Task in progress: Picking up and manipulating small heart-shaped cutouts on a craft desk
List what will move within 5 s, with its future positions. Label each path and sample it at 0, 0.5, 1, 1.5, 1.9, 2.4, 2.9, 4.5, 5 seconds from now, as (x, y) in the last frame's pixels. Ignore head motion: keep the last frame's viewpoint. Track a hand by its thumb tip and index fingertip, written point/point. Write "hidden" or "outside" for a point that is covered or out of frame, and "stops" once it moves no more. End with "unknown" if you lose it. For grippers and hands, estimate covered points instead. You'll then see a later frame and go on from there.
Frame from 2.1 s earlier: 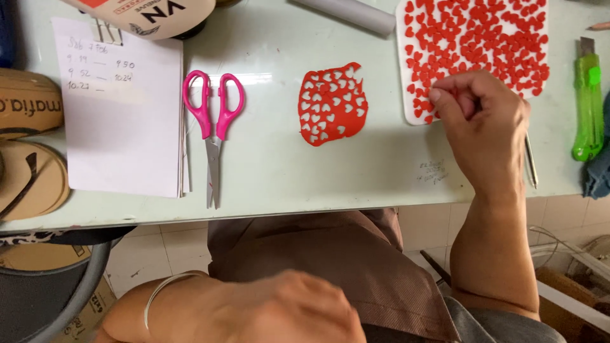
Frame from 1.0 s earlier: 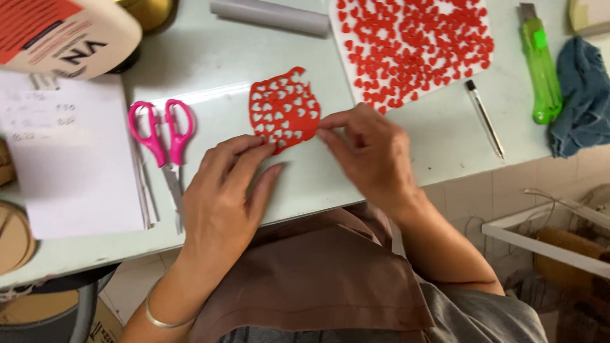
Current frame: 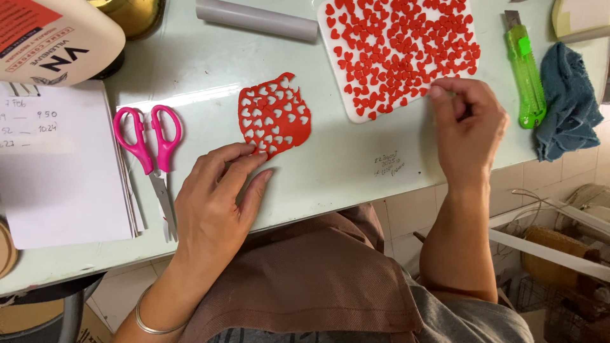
right hand: (435, 89)/(436, 85) (364, 161)/(366, 151) (317, 132)/(307, 122) (278, 129)/(277, 125) (281, 124)/(277, 126) (287, 122)/(275, 124) (287, 123)/(279, 128) (386, 252)/(383, 245) (382, 257)/(383, 253)

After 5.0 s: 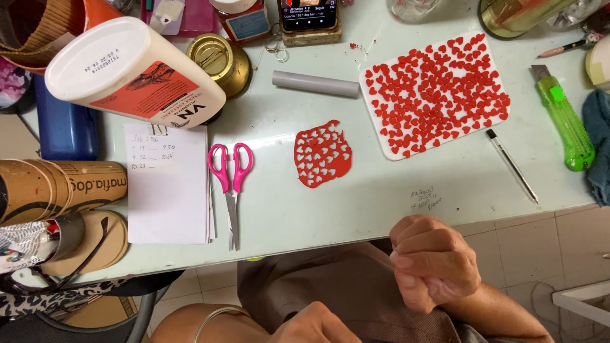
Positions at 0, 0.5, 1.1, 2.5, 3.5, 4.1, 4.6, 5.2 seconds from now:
small metal heart cutter: hidden hidden (363, 230) (386, 199) hidden (396, 202) (487, 162) (480, 158)
small red clay heart: hidden hidden hidden (351, 196) (355, 196) (359, 196) (450, 143) (447, 137)
right hand: (403, 266)/(404, 262) (436, 312)/(417, 260) (367, 235)/(371, 224) (361, 198)/(357, 192) (362, 196)/(358, 185) (371, 194)/(365, 194) (455, 143)/(457, 147) (450, 143)/(454, 147)

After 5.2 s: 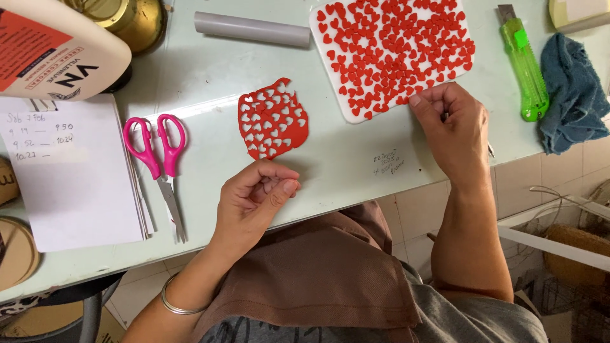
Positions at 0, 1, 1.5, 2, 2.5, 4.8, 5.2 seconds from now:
small metal heart cutter: (444, 115) (337, 129) (274, 137) (280, 134) (276, 135) hidden hidden
left hand: (292, 183)/(296, 176) (272, 175)/(262, 154) (271, 175)/(261, 155) (271, 174)/(261, 154) (273, 175)/(262, 154) outside (286, 239)/(292, 223)
right hand: (414, 99)/(418, 104) (300, 137)/(294, 135) (284, 136)/(287, 137) (288, 133)/(290, 131) (284, 135)/(287, 138) (373, 275)/(373, 233) (297, 237)/(289, 218)

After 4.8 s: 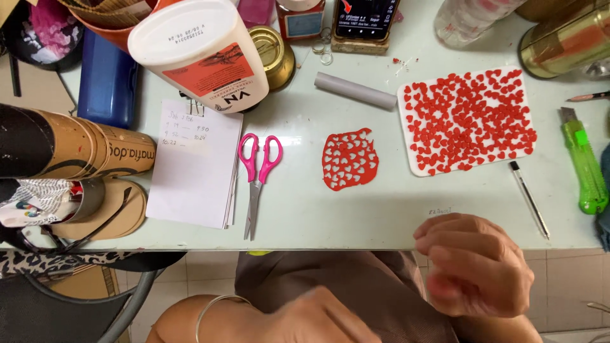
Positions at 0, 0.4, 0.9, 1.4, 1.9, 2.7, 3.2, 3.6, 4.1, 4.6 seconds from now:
small red clay heart: hidden hidden (368, 214) (362, 188) (368, 192) (372, 196) (370, 197) (390, 198) (472, 153) (443, 149)
left hand: outside (366, 241)/(372, 231) (362, 218)/(368, 208) (356, 190)/(357, 179) (368, 197)/(370, 186) (370, 196)/(373, 191) (367, 199)/(371, 192) (380, 200)/(383, 197) (376, 211)/(376, 204) (384, 205)/(382, 200)
right hand: (439, 284)/(440, 254) (375, 242)/(375, 224) (396, 219)/(390, 204) (369, 200)/(381, 182) (373, 192)/(377, 187) (382, 192)/(378, 186) (375, 198)/(376, 191) (396, 199)/(395, 195) (476, 153)/(477, 154) (449, 152)/(449, 152)

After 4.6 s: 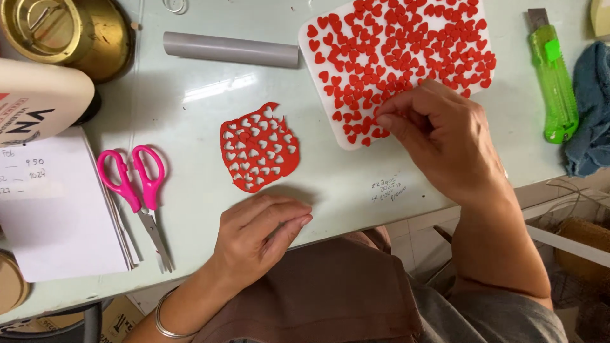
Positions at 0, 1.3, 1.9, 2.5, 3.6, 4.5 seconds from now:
left hand: (307, 216)/(304, 210) (352, 158)/(358, 136) (361, 136)/(363, 136) (320, 110)/(312, 89) (259, 19)/(206, 21) (242, 132)/(215, 111)
right hand: (384, 119)/(385, 117) (420, 131)/(430, 131) (405, 122)/(413, 123) (393, 125)/(399, 125) (397, 122)/(413, 116) (356, 174)/(340, 160)

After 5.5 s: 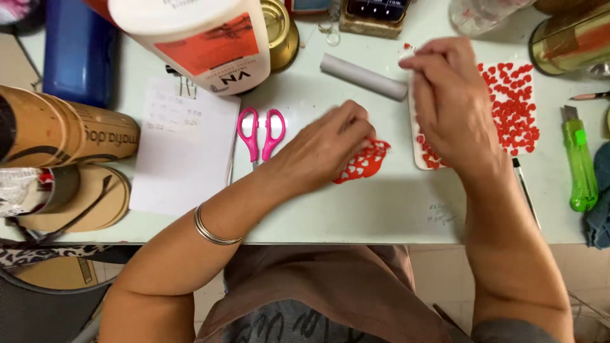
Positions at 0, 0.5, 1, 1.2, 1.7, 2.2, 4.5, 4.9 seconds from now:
grey plastic rolling tube: (364, 77) (387, 88) (386, 182) (365, 191) (361, 189) (361, 192) (361, 115) (361, 115)
red clay sheet with heart-shaped holes: (357, 157) (346, 177) (365, 160) stops
left hand: (369, 142)/(366, 135) (364, 164)/(370, 158) (365, 125)/(368, 100) (386, 166)/(385, 123) (379, 147)/(390, 111) (375, 153)/(381, 120) (343, 160)/(355, 149) (337, 160)/(355, 137)
right hand: (420, 71)/(404, 61) (398, 105)/(399, 80) (399, 198)/(403, 177) (376, 209)/(380, 185) (375, 200)/(382, 191) (371, 202)/(380, 191) (445, 17)/outside (429, 25)/outside

